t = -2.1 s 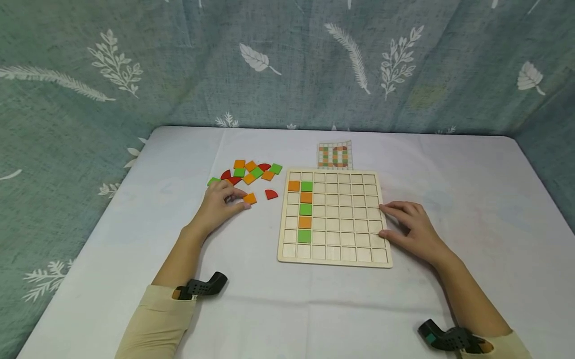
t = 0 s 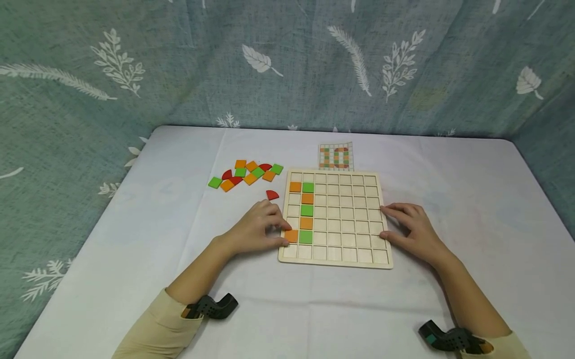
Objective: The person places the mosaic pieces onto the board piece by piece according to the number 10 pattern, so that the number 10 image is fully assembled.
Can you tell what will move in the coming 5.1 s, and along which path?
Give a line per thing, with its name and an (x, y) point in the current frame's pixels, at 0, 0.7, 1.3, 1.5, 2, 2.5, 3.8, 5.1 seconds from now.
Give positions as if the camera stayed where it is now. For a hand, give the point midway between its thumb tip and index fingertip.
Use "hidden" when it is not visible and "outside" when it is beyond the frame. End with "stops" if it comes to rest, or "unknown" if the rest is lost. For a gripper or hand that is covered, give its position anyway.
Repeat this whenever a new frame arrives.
orange square tile: (250, 179) (250, 179) (250, 179) (250, 179) (251, 180) (253, 195) (311, 229) (320, 237)
left hand: (278, 237) (267, 216) (244, 180) (242, 178) (239, 181) (242, 196) (299, 229) (294, 223)

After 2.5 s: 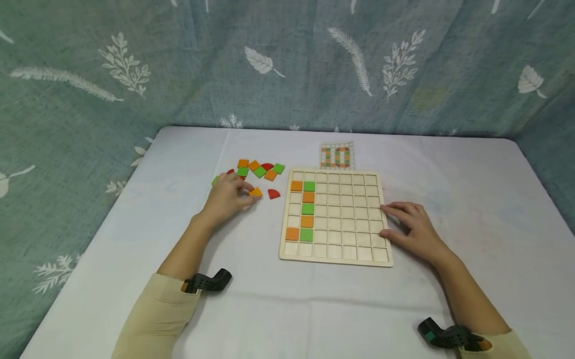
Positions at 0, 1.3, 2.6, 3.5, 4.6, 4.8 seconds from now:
orange square tile: (255, 193) (311, 227) (320, 234) stops
red quarter-circle tile: (273, 193) (273, 193) (273, 193) (273, 193) (279, 207) (278, 208)
left hand: (244, 195) (300, 227) (295, 222) (263, 197) (267, 207) (268, 208)

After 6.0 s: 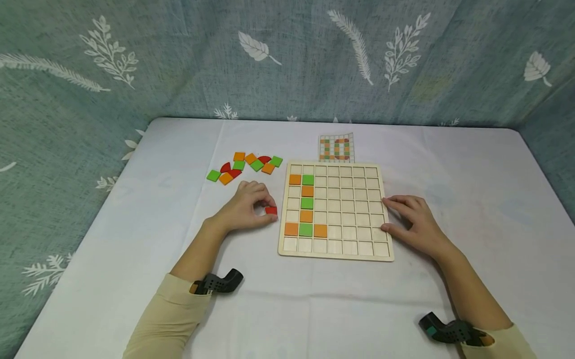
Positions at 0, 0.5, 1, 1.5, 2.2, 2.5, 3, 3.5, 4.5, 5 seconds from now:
red quarter-circle tile: (271, 210) (284, 208) (315, 218) (332, 231) stops
orange square tile: (226, 178) (226, 178) (226, 178) (226, 178) (226, 178) (226, 178) (226, 178) (226, 178) (229, 181) (245, 180)
left hand: (264, 212) (278, 210) (307, 221) (324, 233) (325, 226) (318, 216) (280, 182) (238, 170) (219, 182) (233, 182)

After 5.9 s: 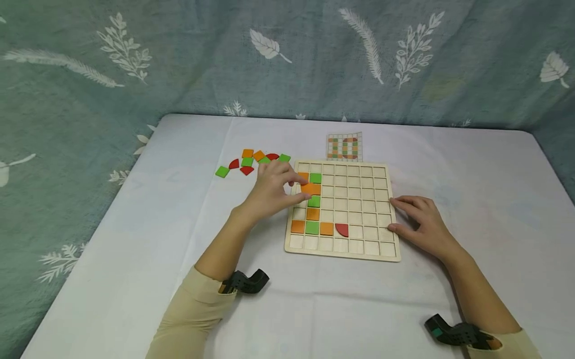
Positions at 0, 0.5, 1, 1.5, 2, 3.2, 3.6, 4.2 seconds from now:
orange square tile: (308, 189) (346, 216) (356, 232) stops
red quarter-circle tile: (246, 171) (246, 171) (246, 171) (246, 171) (246, 171) (247, 170) (254, 172) (265, 179)
left hand: (296, 192) (335, 218) (345, 232) (344, 223) (319, 201) (240, 168) (244, 172) (256, 181)

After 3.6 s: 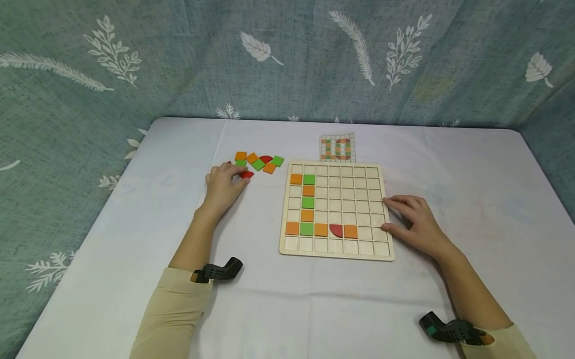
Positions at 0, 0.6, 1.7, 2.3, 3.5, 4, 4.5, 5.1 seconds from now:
red quarter-circle tile: (247, 175) (258, 181) (290, 191) (325, 203) (365, 231) stops
left hand: (237, 174) (249, 183) (279, 194) (313, 205) (352, 233) (349, 231) (352, 232) (349, 228)

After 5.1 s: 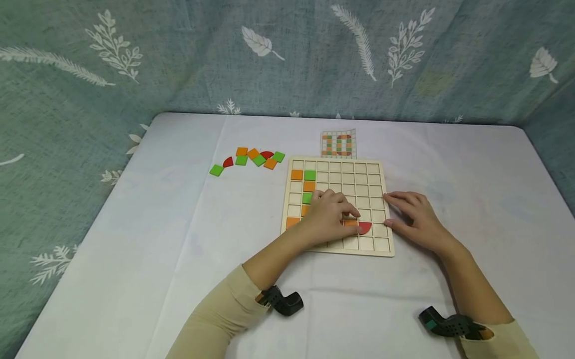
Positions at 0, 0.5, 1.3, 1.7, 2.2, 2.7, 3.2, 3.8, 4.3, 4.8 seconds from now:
green square tile: (217, 170) (217, 170) (217, 170) (217, 170) (216, 171) (228, 176) (243, 177) (268, 184) (295, 190) (324, 198)
left hand: (349, 224) (326, 201) (256, 174) (231, 169) (208, 172) (215, 178) (228, 180) (253, 186) (281, 193) (309, 199)

